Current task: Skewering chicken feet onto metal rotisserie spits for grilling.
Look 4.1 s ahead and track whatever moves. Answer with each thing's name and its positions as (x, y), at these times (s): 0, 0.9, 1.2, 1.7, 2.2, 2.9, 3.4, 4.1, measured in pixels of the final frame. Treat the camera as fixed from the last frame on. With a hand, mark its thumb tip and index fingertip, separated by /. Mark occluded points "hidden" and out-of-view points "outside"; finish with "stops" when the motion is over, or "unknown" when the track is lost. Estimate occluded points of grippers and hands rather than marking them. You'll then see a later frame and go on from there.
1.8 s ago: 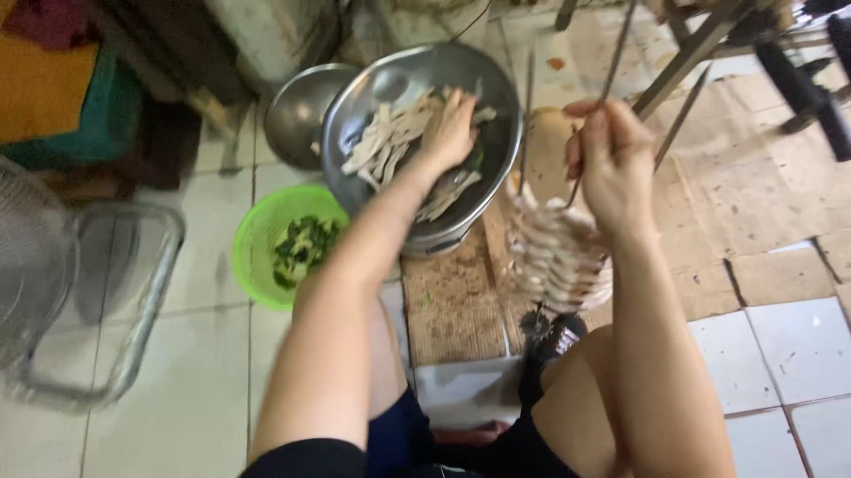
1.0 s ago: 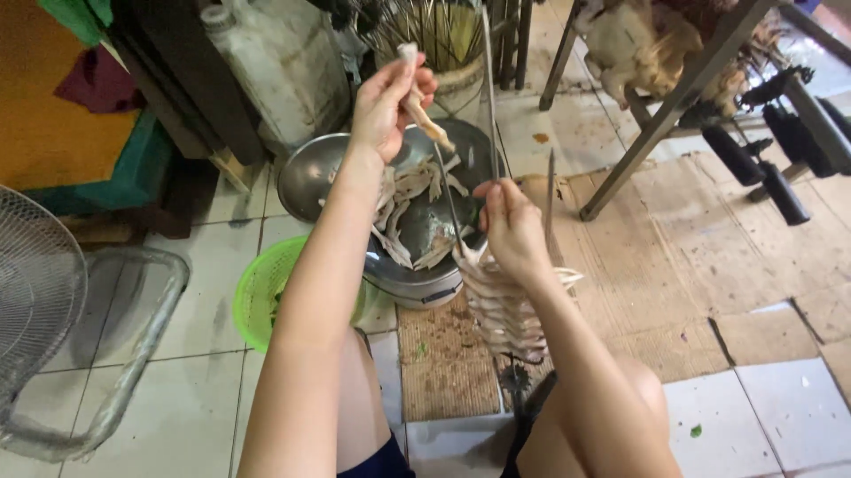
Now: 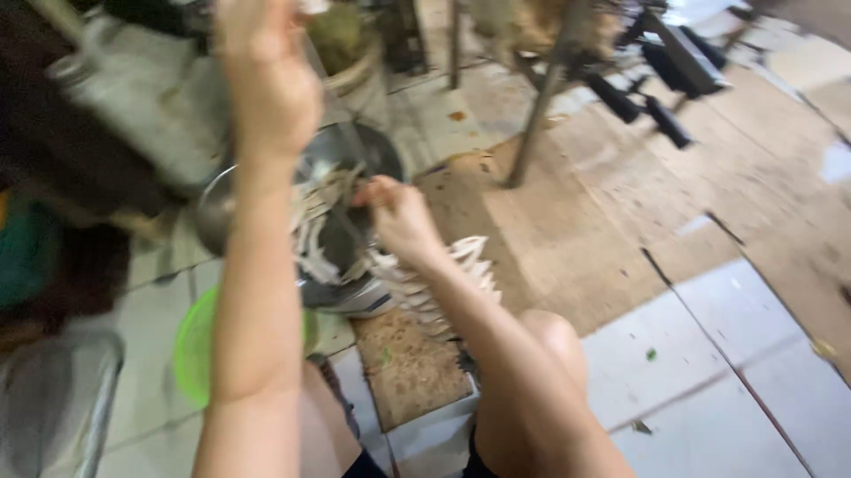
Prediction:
metal rotisserie spit with chicken feet: (428, 276) (439, 277) (434, 283) (434, 287) (432, 272) (435, 281) (459, 268) (448, 285)
pale raw chicken foot: (366, 98) (395, 133) (398, 136) (391, 155) (371, 130) (395, 140) (451, 241) (428, 273)
left hand: (296, 28)/(302, 4) (379, 145)/(393, 137) (402, 141)/(417, 118) (370, 176)/(372, 145) (340, 143)/(346, 124) (390, 147)/(410, 121) (450, 251)/(463, 233) (315, 189)/(302, 181)
right hand: (371, 187)/(362, 201) (386, 175)/(382, 178) (374, 212)/(413, 150) (381, 227)/(422, 151) (381, 216)/(427, 138) (401, 215)/(452, 143) (434, 141)/(415, 136) (444, 162)/(423, 163)

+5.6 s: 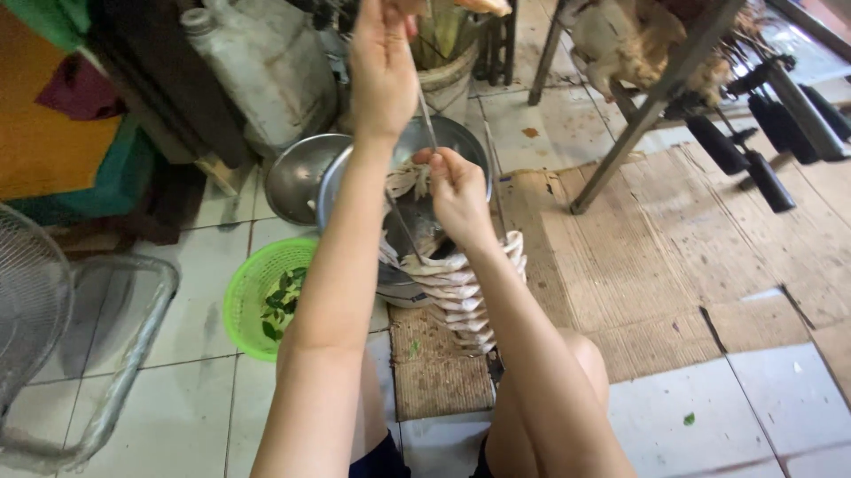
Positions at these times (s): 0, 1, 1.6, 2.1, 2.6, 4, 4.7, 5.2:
metal rotisserie spit with chicken feet: (463, 276) (463, 279) (470, 275) (474, 275) (476, 277) (529, 268) (508, 272) (498, 269)
pale raw chicken foot: (459, 5) (472, 101) (460, 112) (475, 108) (479, 122) hidden hidden hidden
left hand: (396, 4)/(410, 5) (471, 112)/(464, 90) (466, 113)/(460, 107) (477, 114)/(468, 102) (483, 112)/(476, 111) (393, 178)/(388, 178) (410, 162)/(412, 165) (388, 149)/(381, 149)
right hand: (433, 152)/(417, 160) (453, 168)/(443, 165) (488, 193)/(483, 207) (486, 191)/(482, 211) (488, 191)/(485, 211) (552, 154)/(532, 169) (509, 166)/(496, 182) (500, 166)/(484, 181)

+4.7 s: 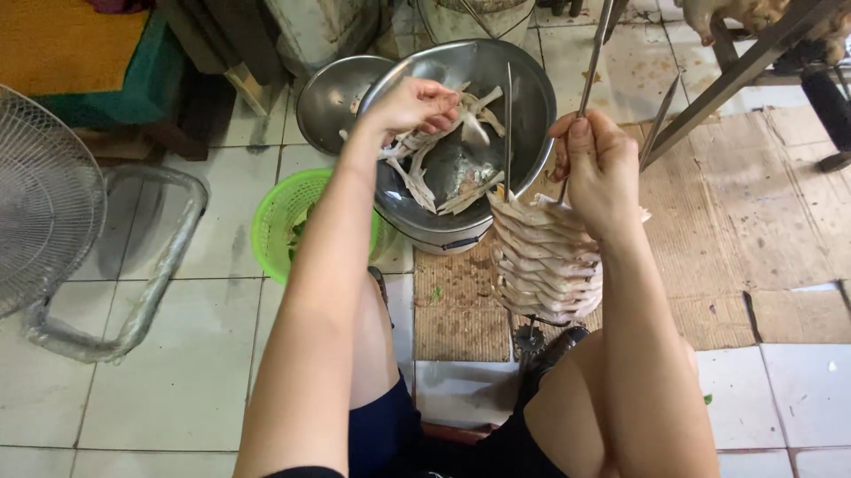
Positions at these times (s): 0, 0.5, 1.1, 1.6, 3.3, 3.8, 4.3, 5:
metal rotisserie spit with chicken feet: (552, 239) (541, 234) (535, 245) (537, 245) (550, 238) (548, 222) (557, 213) (554, 236)
pale raw chicken foot: hidden (420, 86) outside outside outside outside outside (593, 49)
left hand: (451, 102)/(452, 106) (425, 86)/(417, 84) outside outside outside outside outside (590, 57)/(612, 38)
right hand: (574, 116)/(553, 135) (562, 115)/(539, 131) (527, 111)/(512, 138) (527, 110)/(515, 138) (545, 95)/(533, 120) (522, 87)/(512, 109) (503, 96)/(496, 102) (488, 138)/(607, 66)

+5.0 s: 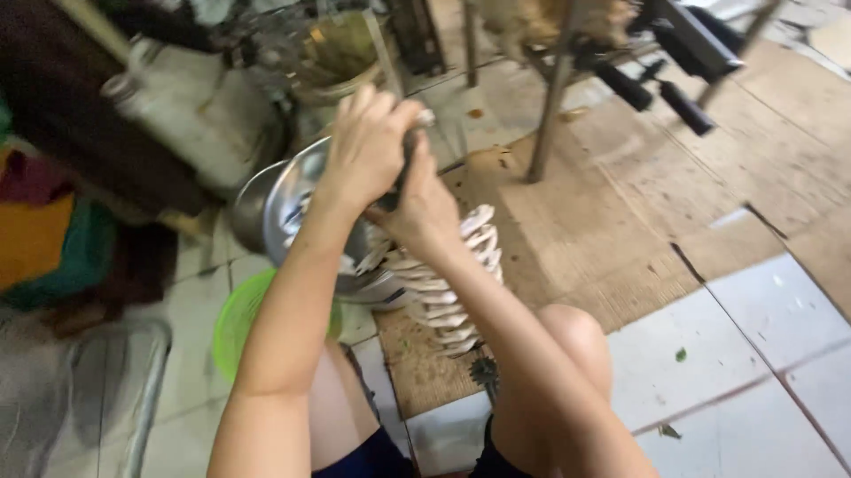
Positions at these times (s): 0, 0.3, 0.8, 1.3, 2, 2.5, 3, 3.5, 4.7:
metal rotisserie spit with chicken feet: (445, 266) (452, 273) (432, 258) (434, 258) (432, 259) (436, 262) (443, 263) (438, 257) (456, 242)
pale raw chicken foot: (406, 122) (392, 123) (370, 118) (371, 122) (388, 126) (390, 142) (399, 157) (412, 170) (457, 201)
left hand: (405, 128)/(416, 111) (375, 118)/(392, 91) (345, 154)/(345, 130) (343, 157)/(348, 129) (359, 156)/(360, 136) (362, 160)/(365, 141) (377, 171)/(376, 138) (397, 183)/(391, 167) (446, 207)/(444, 197)
right hand: (363, 207)/(427, 128) (381, 215)/(432, 123) (374, 202)/(426, 119) (373, 198)/(424, 122) (375, 195)/(424, 91) (384, 192)/(396, 111) (398, 187)/(421, 138) (397, 208)/(418, 155) (521, 223)/(504, 198)

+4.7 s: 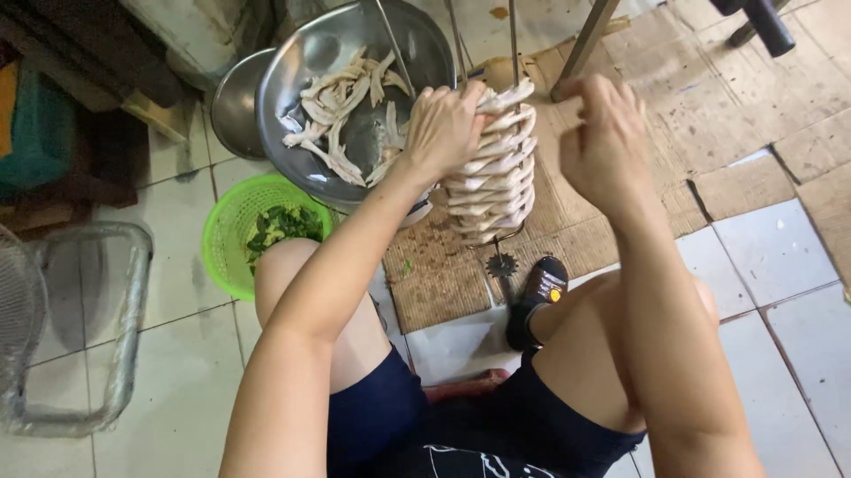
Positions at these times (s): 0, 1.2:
metal rotisserie spit with chicken feet: (489, 153) (533, 61)
left hand: (481, 109)/(479, 96) outside
right hand: (584, 129)/(567, 97) (514, 294)/(513, 296)

